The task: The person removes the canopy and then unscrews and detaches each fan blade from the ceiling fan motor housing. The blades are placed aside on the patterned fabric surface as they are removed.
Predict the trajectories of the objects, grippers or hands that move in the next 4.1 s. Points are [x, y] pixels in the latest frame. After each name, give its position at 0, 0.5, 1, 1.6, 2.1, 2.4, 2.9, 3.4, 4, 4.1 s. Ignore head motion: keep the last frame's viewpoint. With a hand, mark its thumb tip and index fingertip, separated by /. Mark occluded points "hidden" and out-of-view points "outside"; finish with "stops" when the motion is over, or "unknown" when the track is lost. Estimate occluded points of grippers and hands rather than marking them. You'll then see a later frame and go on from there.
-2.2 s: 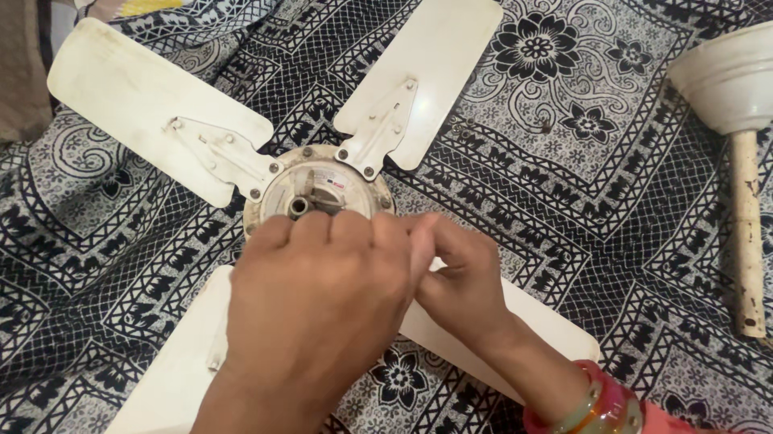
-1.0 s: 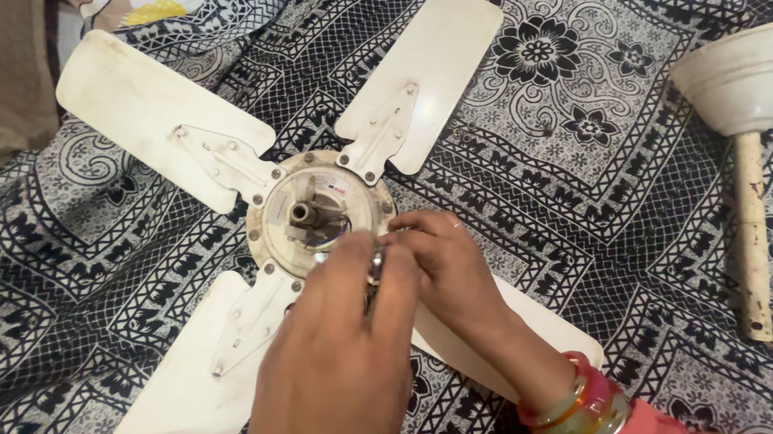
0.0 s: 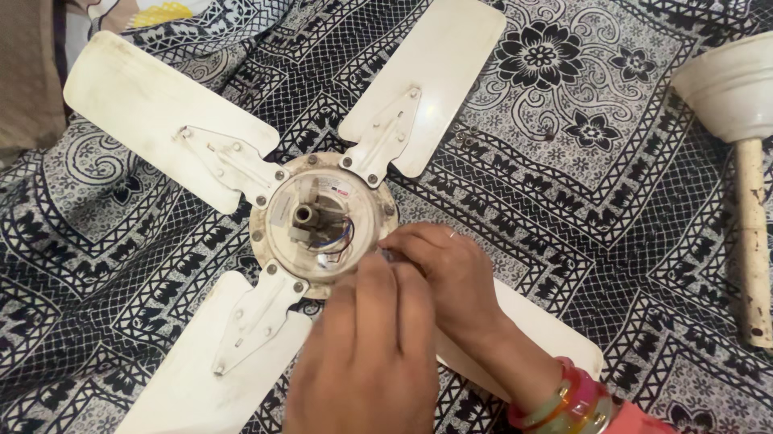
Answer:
blue-handled screwdriver: [386, 257] [392, 253] [386, 256] [381, 259] [388, 251] [392, 251] [375, 251] [370, 268] [348, 307] [340, 331]
left hand: [404, 305]/[393, 257] [403, 281]/[395, 260] [428, 250]/[384, 292] [389, 300]/[363, 280] [430, 258]/[387, 299] [390, 313]/[394, 256] [392, 260]/[350, 286] [391, 314]/[365, 280] [329, 362]/[325, 322] [322, 367]/[317, 335]

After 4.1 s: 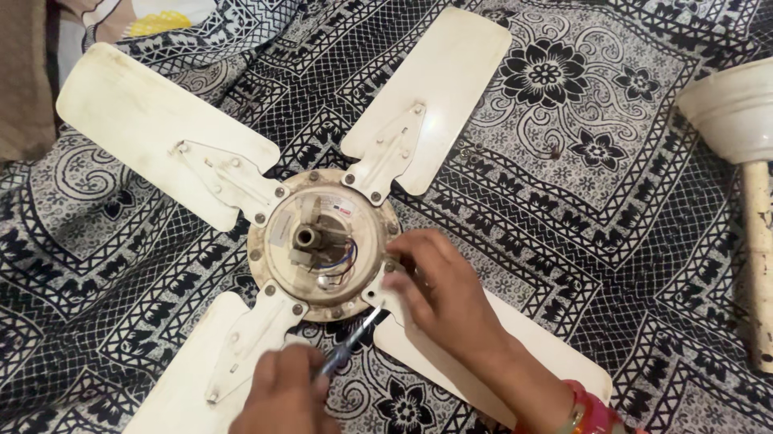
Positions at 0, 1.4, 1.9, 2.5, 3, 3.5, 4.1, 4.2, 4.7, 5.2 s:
blue-handled screwdriver: [339, 354] [416, 361] stops
single white fan blade: [517, 350] [517, 350] [517, 350] [517, 350] [517, 350] [517, 350] [482, 355] [481, 356] [481, 355] [479, 339]
small metal screw: [389, 268] hidden hidden [530, 161] [547, 146] hidden hidden hidden hidden hidden
left hand: [321, 392]/[316, 358] [391, 264]/[379, 262] [390, 278]/[388, 257] [524, 170]/[528, 157] [544, 156]/[542, 141] [455, 197]/[456, 183] [391, 314]/[372, 307] [399, 315]/[374, 306] [400, 315]/[380, 314] [405, 304]/[386, 301]
right hand: [386, 282]/[393, 254] [416, 279]/[405, 234] [420, 271]/[403, 237] [543, 178]/[522, 162] [598, 165]/[565, 161] [481, 206]/[459, 183] [423, 310]/[421, 247] [428, 316]/[427, 238] [434, 302]/[430, 239] [450, 269]/[442, 232]

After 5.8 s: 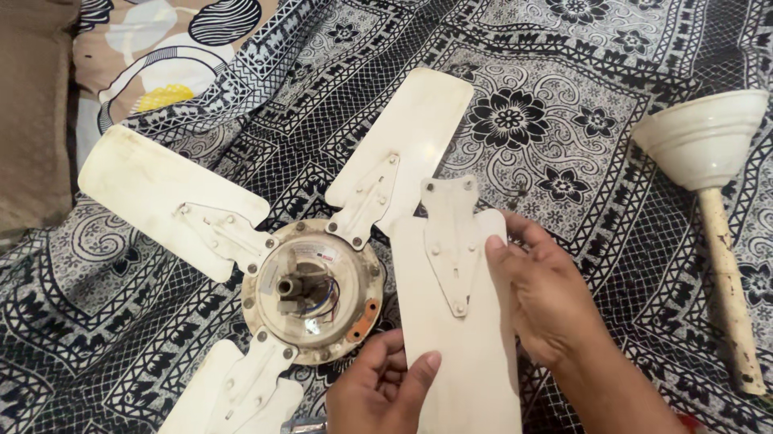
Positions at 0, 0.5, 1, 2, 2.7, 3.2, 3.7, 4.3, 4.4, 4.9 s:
blue-handled screwdriver: [309, 427] hidden hidden hidden hidden [207, 394] [230, 388] [361, 385] [361, 391] [324, 386]
single white fan blade: [457, 323] [539, 291] [593, 275] [568, 278] stops
ceiling fan motor with blades: [313, 291] [313, 291] [313, 291] [313, 291] [313, 291] [313, 291] [325, 286] [334, 271] [336, 273] [321, 290]
left hand: [432, 353]/[420, 329] [503, 305]/[501, 287] [550, 268]/[542, 253] [499, 284]/[484, 241] [331, 429]/[338, 404] [216, 397]/[210, 373] [245, 395]/[226, 378] [382, 398]/[358, 384] [385, 400]/[364, 389] [340, 386]/[327, 367]
right hand: [492, 240]/[488, 219] [592, 210]/[578, 201] [659, 212]/[647, 208] [504, 275]/[491, 227] [338, 403]/[361, 341] outside [299, 431]/outside [438, 361]/[455, 334] [440, 372]/[446, 343] [434, 394]/[446, 352]

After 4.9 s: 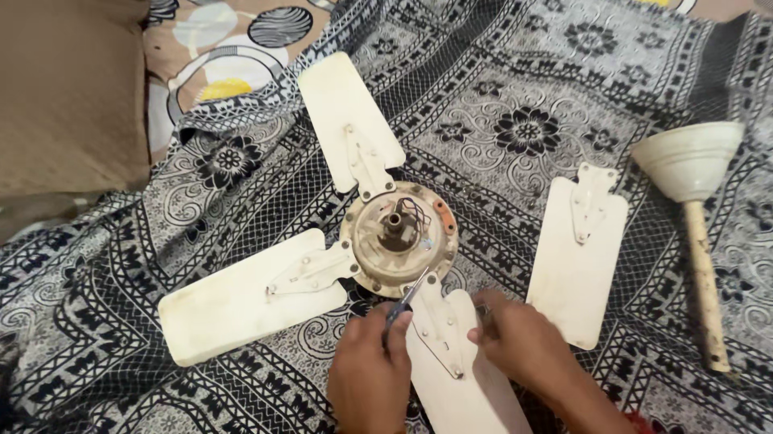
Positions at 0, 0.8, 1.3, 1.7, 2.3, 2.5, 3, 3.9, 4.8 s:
blue-handled screwdriver: [399, 309] [379, 295] hidden hidden hidden hidden hidden hidden hidden
left hand: [403, 318]/[389, 306] [360, 335]/[364, 292] [389, 330]/[381, 322] [412, 314]/[411, 318] [407, 307]/[397, 306] [412, 324]/[405, 293] [389, 343]/[375, 311] [392, 326]/[382, 292] [418, 336]/[395, 306]
right hand: [471, 334]/[479, 305] [399, 344]/[398, 329] [405, 319]/[401, 291] [402, 320]/[400, 301] [409, 313]/[408, 298] [409, 310]/[409, 295] [406, 308]/[401, 286] [403, 309]/[401, 283] [410, 325]/[394, 294]

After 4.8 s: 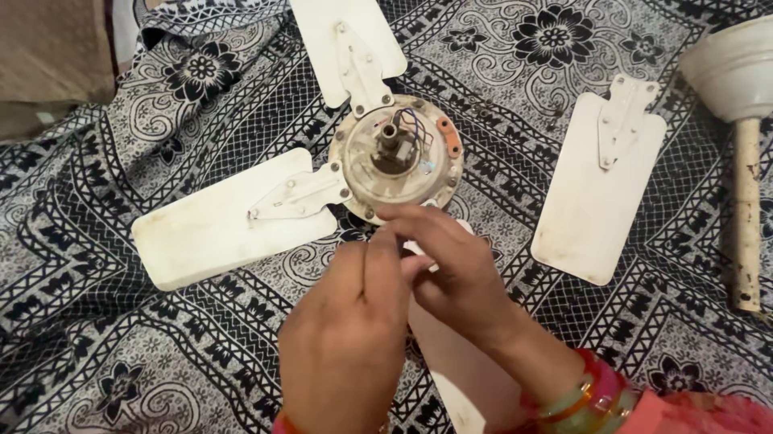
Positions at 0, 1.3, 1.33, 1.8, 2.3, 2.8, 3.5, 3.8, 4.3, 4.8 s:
blue-handled screwdriver: hidden [374, 233] [374, 233] [380, 241] [388, 250] [381, 232] [376, 269] [375, 265] [396, 222] [396, 230]
left hand: [412, 266]/[386, 231] [375, 289]/[376, 237] [376, 288]/[376, 236] [372, 286]/[372, 236] [407, 266]/[367, 234] [373, 268]/[356, 240] [392, 278]/[374, 242] [396, 278]/[389, 230] [404, 257]/[370, 228] [391, 271]/[378, 235]
right hand: [405, 256]/[386, 220] [388, 255]/[388, 217] [389, 253]/[388, 217] [389, 260]/[381, 225] [388, 264]/[384, 222] [397, 242]/[378, 250] [403, 240]/[385, 228] [399, 233]/[383, 222] [400, 233]/[383, 218] [410, 225]/[389, 232]

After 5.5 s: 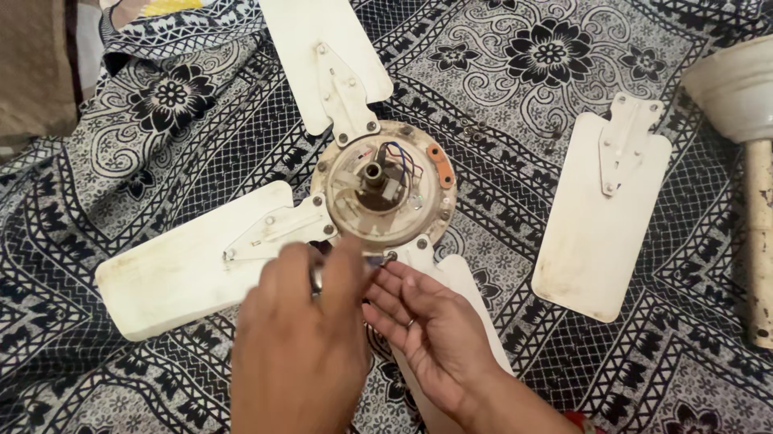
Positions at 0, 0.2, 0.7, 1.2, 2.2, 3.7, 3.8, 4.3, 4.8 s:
blue-handled screwdriver: [368, 262] [371, 272] [371, 275] [374, 265] hidden [375, 297] [369, 305] stops
left hand: [359, 286]/[347, 244] [350, 324]/[359, 266] [378, 298]/[335, 305] [355, 315]/[355, 255] [396, 299]/[364, 294] [372, 349]/[361, 326] [378, 339]/[361, 327] [372, 341]/[371, 319] [394, 354]/[378, 311]
right hand: [410, 276]/[380, 265] [409, 275]/[385, 267] [422, 263]/[393, 251] [433, 257]/[395, 253] [386, 291]/[377, 252] [401, 278]/[372, 280] [391, 278]/[368, 281] [395, 273]/[380, 278] [398, 272]/[383, 277]

